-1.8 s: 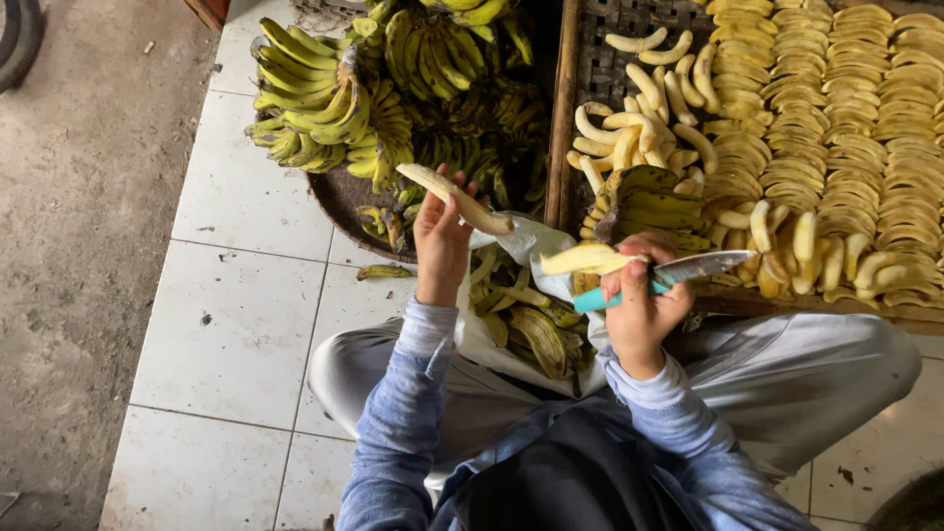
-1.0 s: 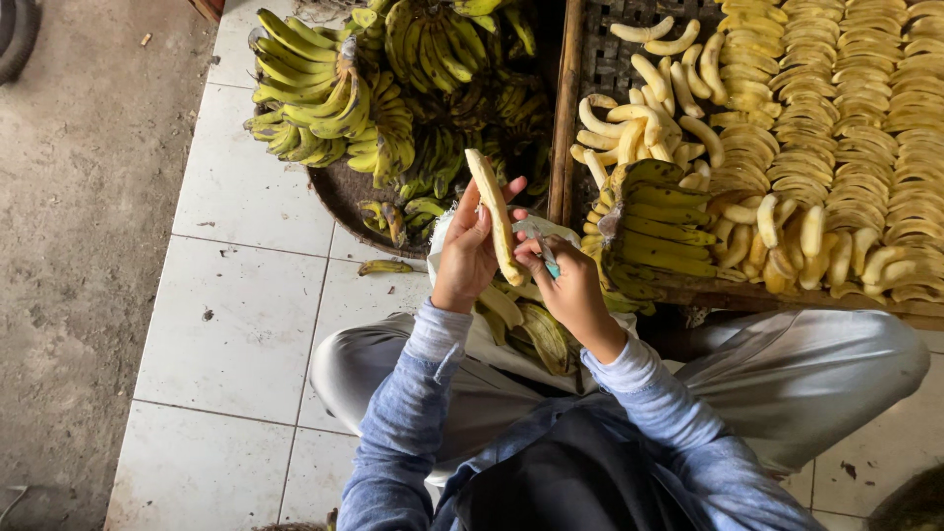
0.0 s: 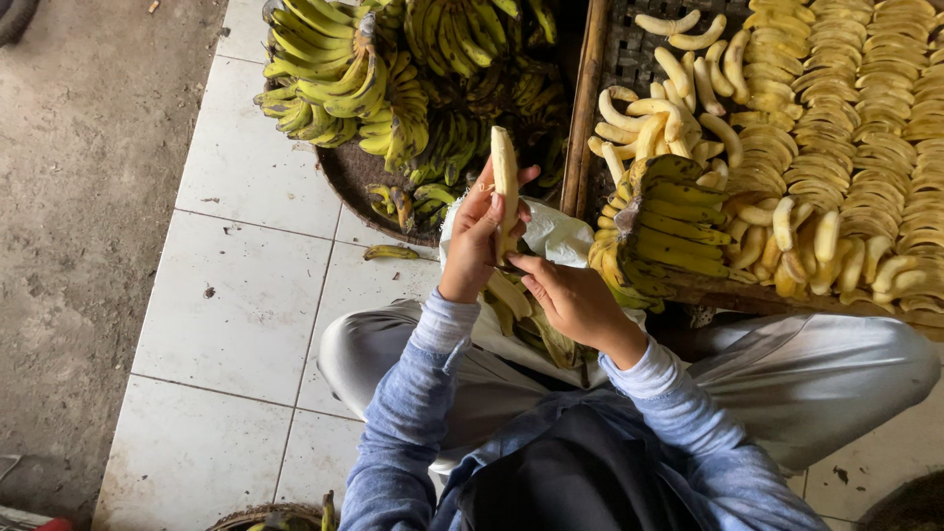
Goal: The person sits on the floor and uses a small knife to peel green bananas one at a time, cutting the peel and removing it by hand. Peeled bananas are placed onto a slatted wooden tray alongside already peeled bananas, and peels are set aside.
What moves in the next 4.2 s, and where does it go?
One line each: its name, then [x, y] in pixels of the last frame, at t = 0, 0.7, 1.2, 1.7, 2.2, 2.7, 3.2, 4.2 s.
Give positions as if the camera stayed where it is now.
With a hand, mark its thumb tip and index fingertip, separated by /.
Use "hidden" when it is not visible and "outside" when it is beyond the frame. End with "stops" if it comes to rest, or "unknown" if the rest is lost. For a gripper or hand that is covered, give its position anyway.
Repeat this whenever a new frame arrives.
small knife with teal handle: [516, 267] [590, 230] [561, 255] [651, 259] [832, 248] [755, 206] [707, 214] [653, 248]
peeled banana: [506, 189] [506, 195] [511, 204] [636, 232] [812, 223] [824, 231] stops
bunch of green bananas: [665, 229] [665, 229] [665, 229] [665, 229] [677, 231] [667, 233] [660, 235] [626, 236]
left hand: [498, 196]/[501, 150] [494, 183]/[504, 145] [500, 187]/[507, 156] [623, 250]/[615, 196] [602, 227]/[606, 210] [605, 221]/[587, 199] [638, 202]/[628, 148] [610, 201]/[600, 169]
right hand: [525, 280]/[516, 258] [599, 245]/[590, 217] [548, 263]/[556, 243] [623, 247]/[624, 245] [784, 227]/[796, 216] [739, 207]/[758, 189] [709, 233]/[714, 214] [657, 241]/[638, 230]

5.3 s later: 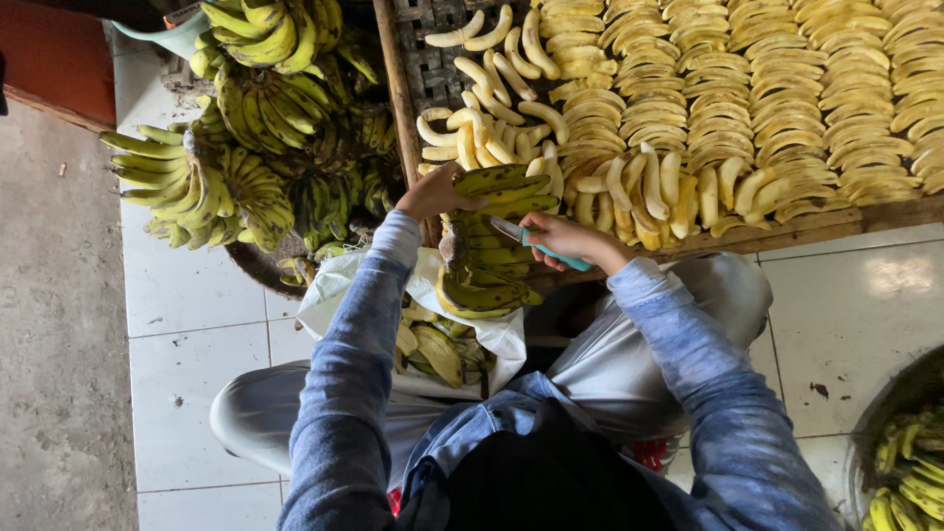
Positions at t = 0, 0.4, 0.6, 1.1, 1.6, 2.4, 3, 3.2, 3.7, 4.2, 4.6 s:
small knife with teal handle: [534, 240] [521, 243] [518, 248] [534, 236] [531, 244] [531, 252] [530, 190] [534, 189] [503, 214] [463, 257] [416, 297]
green banana with dark spots: hidden hidden hidden hidden hidden [448, 146] [331, 176] [439, 226] [434, 241] [418, 277] [384, 288]
green banana: hidden hidden hidden hidden hidden hidden [339, 134] [470, 216] [485, 264] stops
left hand: [485, 206]/[463, 176] [478, 213]/[463, 174] [476, 213]/[461, 175] [470, 212]/[458, 177] [473, 215]/[464, 186] [455, 181]/[444, 171] [389, 185]/[382, 178] [452, 262]/[448, 241] [423, 263]/[428, 252] [421, 324]/[416, 275] [386, 289]/[368, 262]
right hand: [526, 239]/[521, 235] [519, 239]/[508, 234] [513, 242]/[503, 238] [531, 235]/[521, 232] [529, 243]/[520, 243] [529, 252]/[522, 250] [516, 216]/[517, 201] [520, 203]/[513, 191] [496, 223]/[502, 214] [466, 266]/[458, 231] [423, 322]/[414, 290]

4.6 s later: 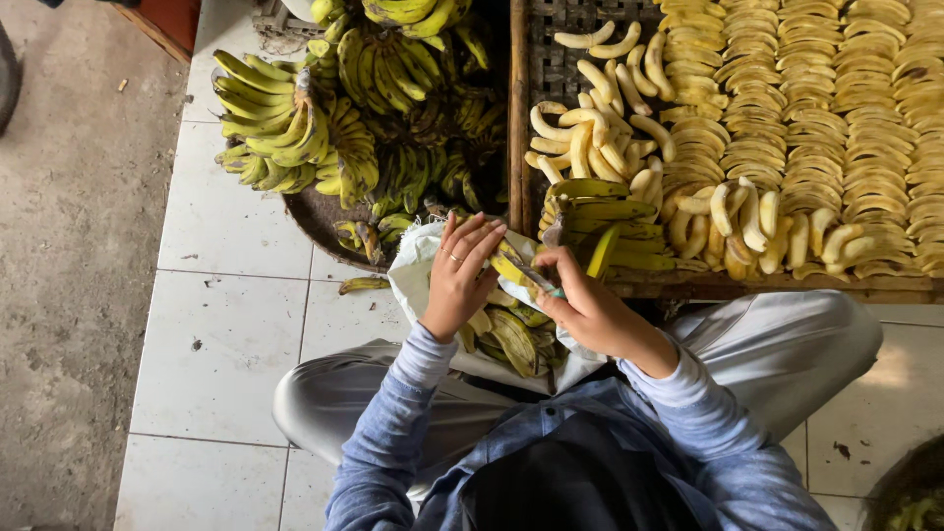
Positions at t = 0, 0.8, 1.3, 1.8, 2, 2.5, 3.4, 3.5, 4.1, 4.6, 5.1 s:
small knife with teal handle: [537, 276] [527, 276] [532, 247] [501, 279] [492, 268] [508, 256] [538, 246] [542, 261] [530, 259] [516, 272] [661, 226]
green banana with dark spots: [501, 261] [448, 273] [424, 283] [385, 253] [430, 250] [443, 243] [415, 224] [381, 227] [465, 228] [432, 218] [642, 202]
strip of banana peel: hidden hidden [483, 254] [473, 301] [483, 302] stops
left hand: [498, 264]/[498, 231] [452, 258]/[457, 239] [459, 271]/[435, 258] [389, 250]/[384, 217] [429, 242]/[443, 226] [462, 238]/[457, 222] [425, 230]/[437, 211] [384, 226]/[386, 203] [464, 231]/[468, 209] [428, 221]/[435, 197] [581, 275]/[565, 226]
right hand: [540, 302]/[536, 268] [483, 285]/[487, 261] [509, 241]/[500, 240] [491, 290]/[493, 275] [463, 274]/[475, 256] [482, 251]/[489, 265] [510, 237]/[516, 255] [516, 256]/[508, 259] [498, 282]/[507, 248] [499, 269]/[502, 257] [630, 220]/[632, 213]

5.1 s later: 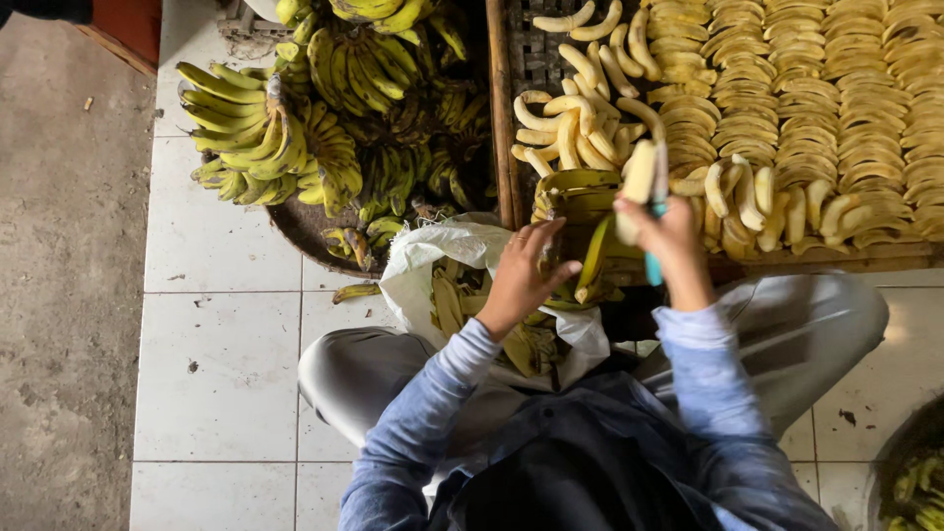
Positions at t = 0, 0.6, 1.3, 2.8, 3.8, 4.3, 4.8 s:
small knife with teal handle: [656, 211] [605, 231] [540, 247] [508, 259] [497, 281] [506, 253] [503, 246]
green banana with dark spots: [636, 189] [737, 192] stops
green banana: [593, 257] [562, 252] [518, 246] [429, 247] [355, 311] [452, 235] [454, 225]
left hand: [579, 269]/[558, 219] [583, 284]/[593, 242] [505, 267]/[505, 229] [412, 241]/[409, 212] [335, 340]/[305, 285] [453, 234]/[441, 215] [422, 227]/[438, 212]
right hand: [624, 207]/[626, 199] [593, 234]/[611, 244] [543, 256]/[543, 214] [490, 268]/[492, 252] [470, 283]/[471, 282] [477, 257]/[480, 252] [479, 238]/[483, 232]

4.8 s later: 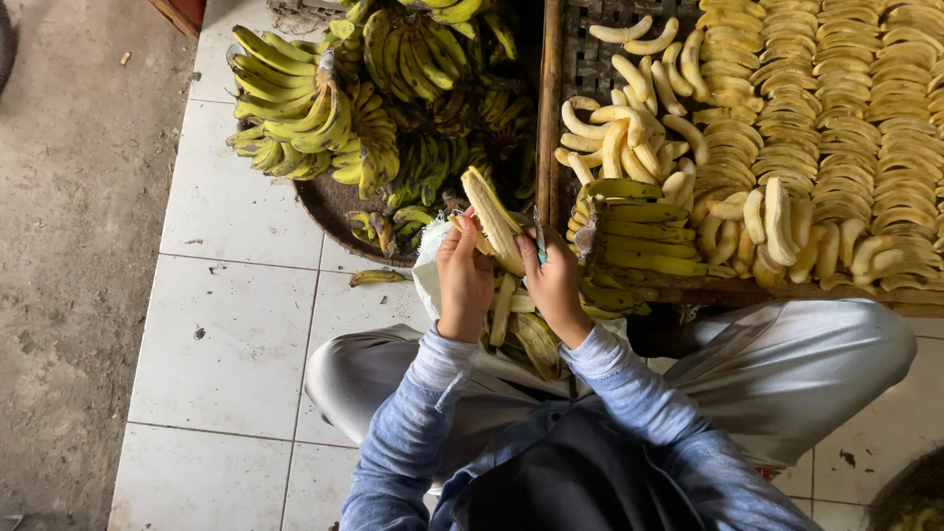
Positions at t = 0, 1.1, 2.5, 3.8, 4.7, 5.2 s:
small knife with teal handle: [541, 246] [559, 243] [577, 232] [535, 234] [547, 238] [556, 241]
green banana: [494, 220] [503, 218] [485, 224] [458, 246] [470, 250] [476, 254]
banana peel: hidden [521, 214] [538, 187] hidden hidden hidden
left hand: [461, 219]/[478, 206] [504, 230]/[489, 189] [488, 227]/[470, 181] [446, 210]/[469, 193] [452, 208]/[498, 196] [465, 213]/[509, 201]
right hand: [519, 236]/[523, 231] [544, 228]/[543, 247] [542, 222]/[549, 214] [506, 249]/[507, 248] [484, 312]/[470, 295] [509, 238]/[514, 230]

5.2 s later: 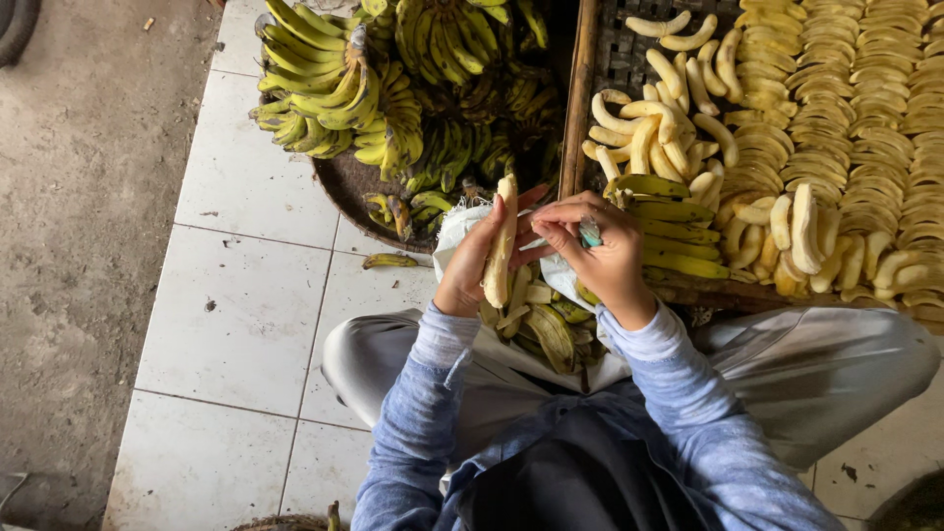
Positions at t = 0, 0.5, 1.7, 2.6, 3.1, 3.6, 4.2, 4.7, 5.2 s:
small knife with teal handle: [588, 232] [539, 252] [822, 238] [627, 302] [636, 278] [623, 265] [620, 265] [614, 275] [606, 270]
green banana: [501, 240] [479, 210] [807, 221] [814, 233] stops
bunch of green bananas: [659, 239] [659, 239] [646, 245] [629, 243] [645, 245] [634, 243] [633, 249] stops
left hand: [493, 198]/[536, 190] [475, 195]/[487, 166] [622, 178]/[569, 166] [588, 214]/[568, 183] [616, 179]/[594, 191] [629, 209]/[581, 169] [608, 222]/[595, 187] [605, 225]/[592, 193] [605, 228]/[592, 197]
right hand: [540, 226]/[546, 218] [506, 247]/[512, 241] [790, 222]/[802, 234] [627, 279]/[619, 272] [643, 269]/[629, 251] [634, 258]/[617, 246] [616, 249]/[615, 267] [609, 254]/[610, 273] [603, 254]/[602, 271]

